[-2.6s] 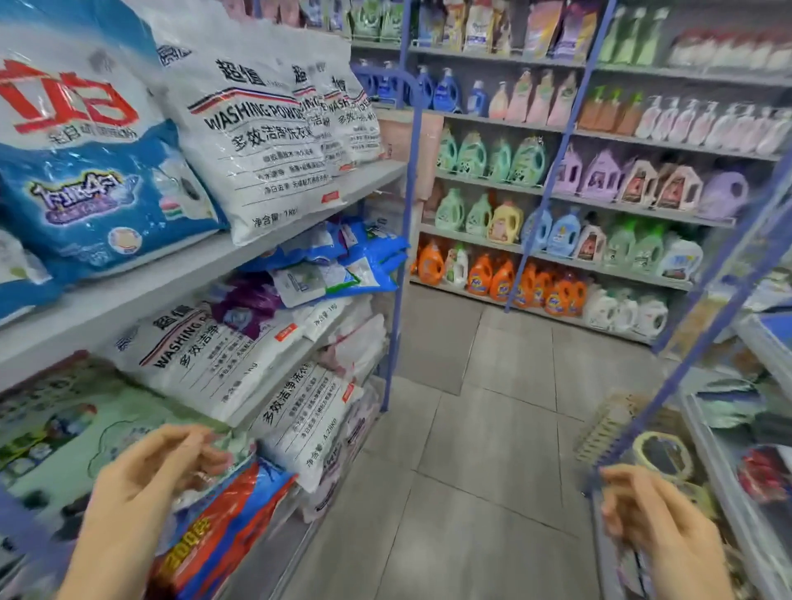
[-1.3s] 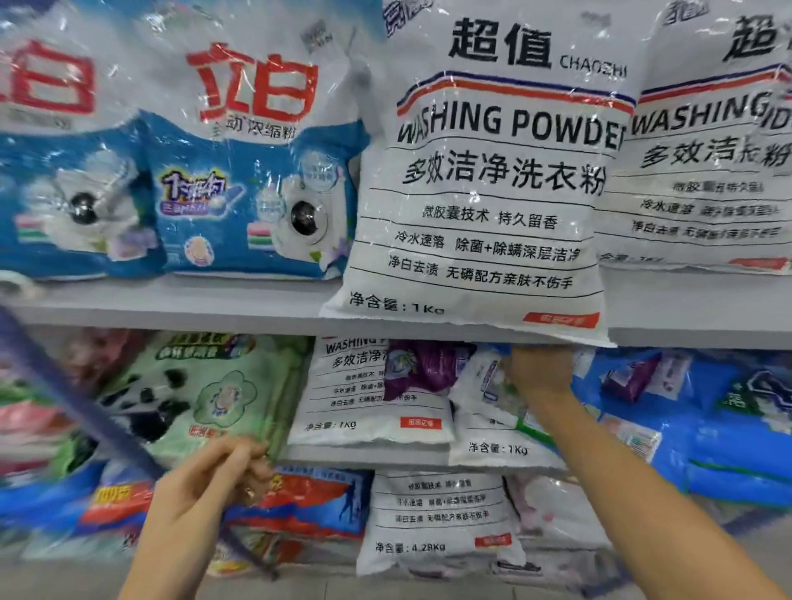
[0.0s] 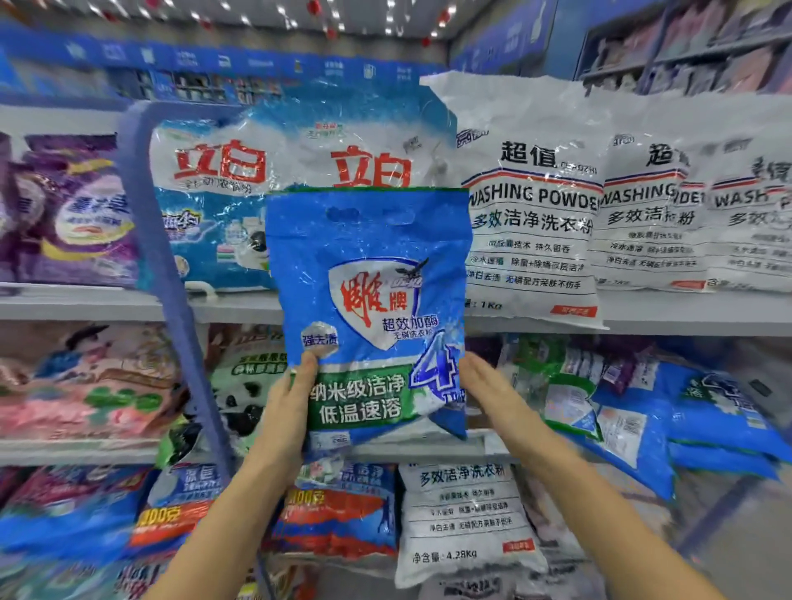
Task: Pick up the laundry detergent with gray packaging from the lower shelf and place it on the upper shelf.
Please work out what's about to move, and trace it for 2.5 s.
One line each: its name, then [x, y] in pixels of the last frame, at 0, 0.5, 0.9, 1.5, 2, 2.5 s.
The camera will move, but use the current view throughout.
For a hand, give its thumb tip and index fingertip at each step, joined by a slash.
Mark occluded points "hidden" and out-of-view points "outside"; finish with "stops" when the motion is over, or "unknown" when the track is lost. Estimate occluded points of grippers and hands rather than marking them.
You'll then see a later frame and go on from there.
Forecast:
blue Diao detergent bag: [371, 315] [347, 278] [357, 268] [257, 302] outside outside
left hand: [318, 354]/[340, 353] [270, 325]/[303, 329] [256, 314]/[272, 338] [128, 324]/[132, 374] outside outside
right hand: [450, 362]/[433, 363] [447, 336]/[437, 345] [416, 259]/[400, 273] [327, 238]/[317, 257] outside outside

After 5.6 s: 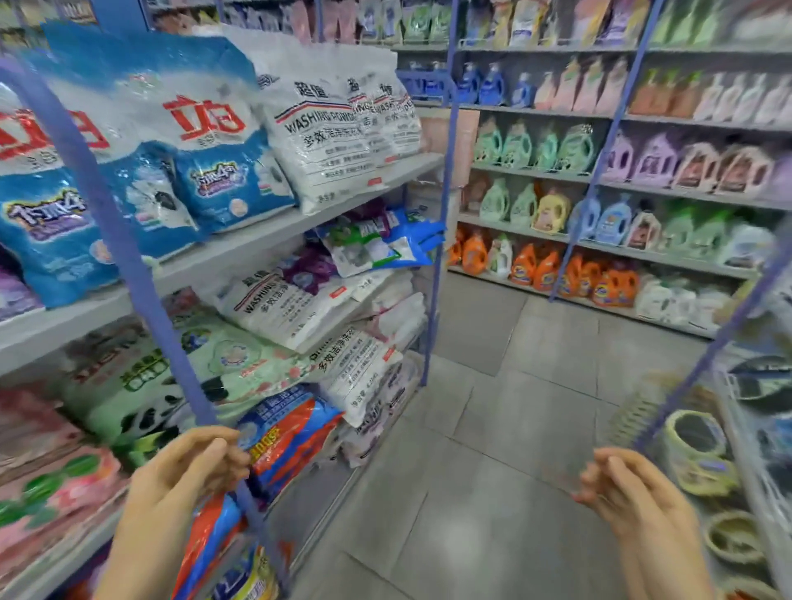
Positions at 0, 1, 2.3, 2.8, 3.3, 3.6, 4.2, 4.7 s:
green and white Ariel detergent bag: [359, 246] [359, 246] [383, 241] [370, 229] [356, 171] [352, 176] [334, 185] [329, 172]
left hand: [225, 437]/[243, 436] [329, 271]/[338, 270] [392, 288]/[360, 271] [353, 228]/[357, 244] [359, 148]/[344, 157] [342, 149]/[330, 169] [340, 152]/[320, 168] [347, 207]/[300, 195]
right hand: [602, 456]/[589, 460] [486, 237]/[482, 236] [381, 226]/[387, 216] [375, 197]/[377, 194] [371, 144]/[364, 154] [370, 138]/[368, 142] [323, 147]/[315, 141] [311, 119]/[327, 129]

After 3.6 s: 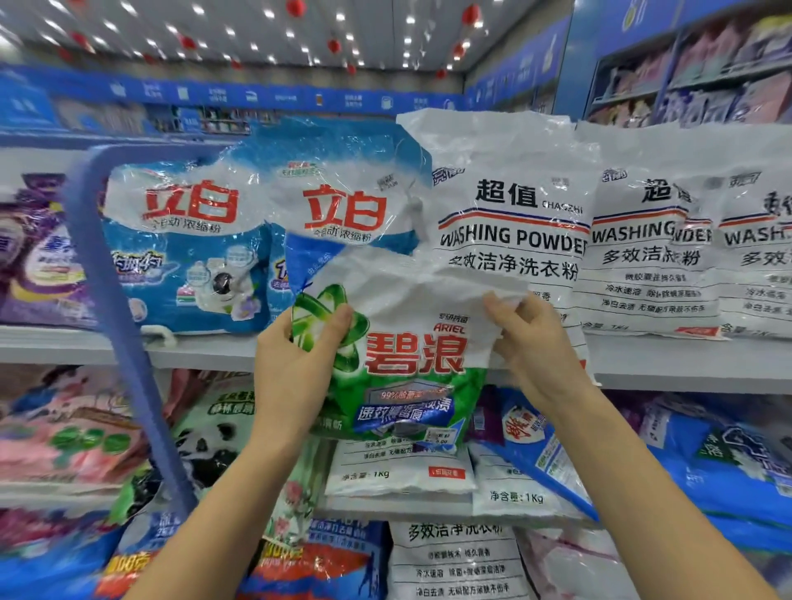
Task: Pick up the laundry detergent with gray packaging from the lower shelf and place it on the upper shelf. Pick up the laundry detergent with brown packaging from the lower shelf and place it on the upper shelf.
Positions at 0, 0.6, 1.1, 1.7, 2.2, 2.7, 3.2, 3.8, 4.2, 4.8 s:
green and white Ariel detergent bag: [402, 346] [366, 346] [360, 324] [307, 312] [1, 347] outside outside outside outside outside
left hand: [351, 302]/[345, 322] [349, 306]/[328, 315] [313, 397]/[310, 337] [277, 408]/[282, 349] outside outside outside outside outside outside
right hand: [479, 297]/[469, 301] [351, 286]/[377, 271] [313, 242]/[358, 261] [224, 226]/[247, 202] [106, 327]/[129, 298] outside outside outside outside outside

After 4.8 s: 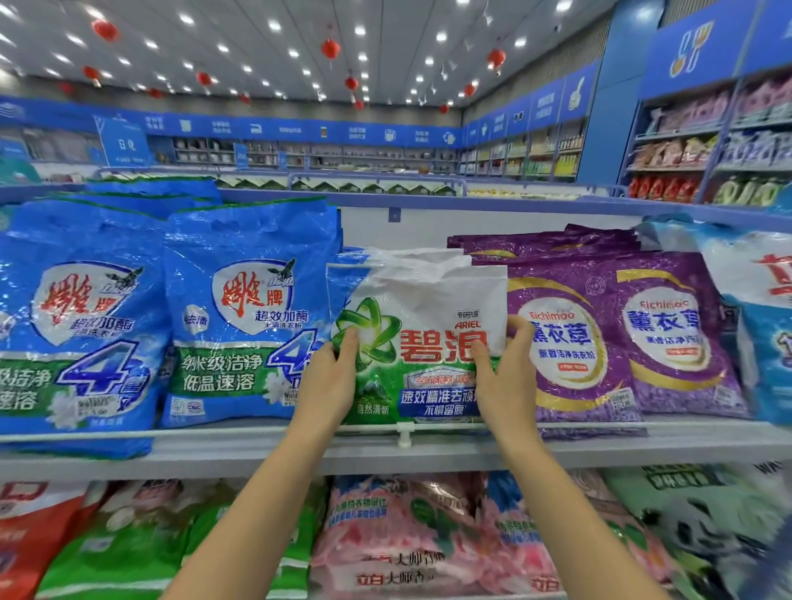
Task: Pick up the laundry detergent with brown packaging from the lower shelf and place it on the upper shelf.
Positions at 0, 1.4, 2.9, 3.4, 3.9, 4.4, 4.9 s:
left hand: [351, 327]/[356, 359] outside outside outside outside outside outside

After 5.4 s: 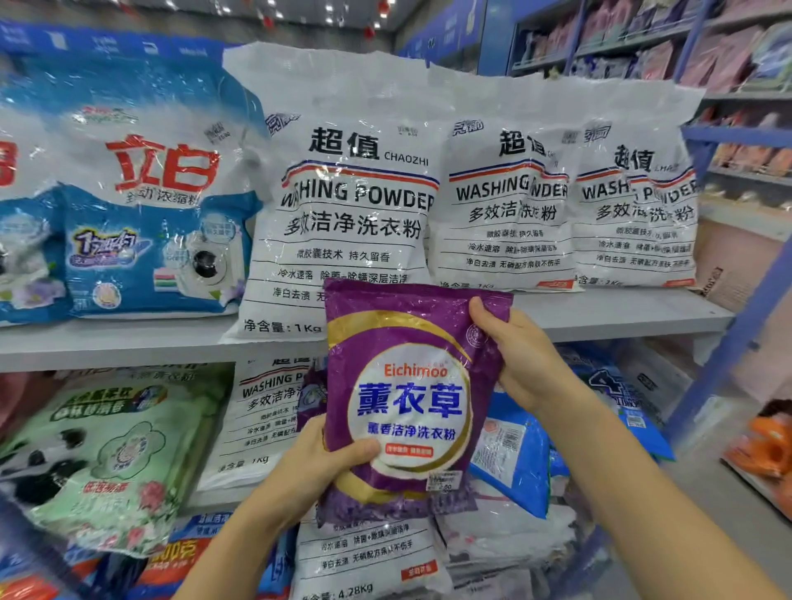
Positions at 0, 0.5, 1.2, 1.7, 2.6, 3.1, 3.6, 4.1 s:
purple lavender detergent bag: [408, 398] [369, 274] [225, 270] outside outside outside outside outside
left hand: [388, 459]/[387, 421] [341, 377]/[343, 353] [100, 325]/[154, 307] outside outside outside outside outside
right hand: [463, 296]/[446, 305] [433, 168]/[410, 180] [278, 128]/[252, 141] outside outside outside outside outside

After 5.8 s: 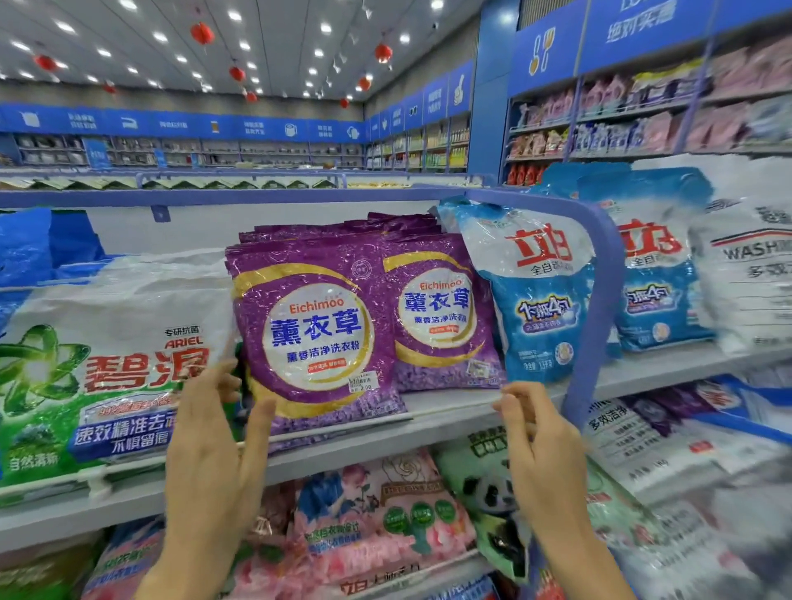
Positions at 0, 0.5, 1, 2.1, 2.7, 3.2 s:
purple lavender detergent bag: hidden [668, 404] [668, 404] [672, 411] [750, 411] outside
right hand: [504, 398]/[492, 401] outside outside [656, 436]/[637, 413] [747, 376]/[752, 392] outside

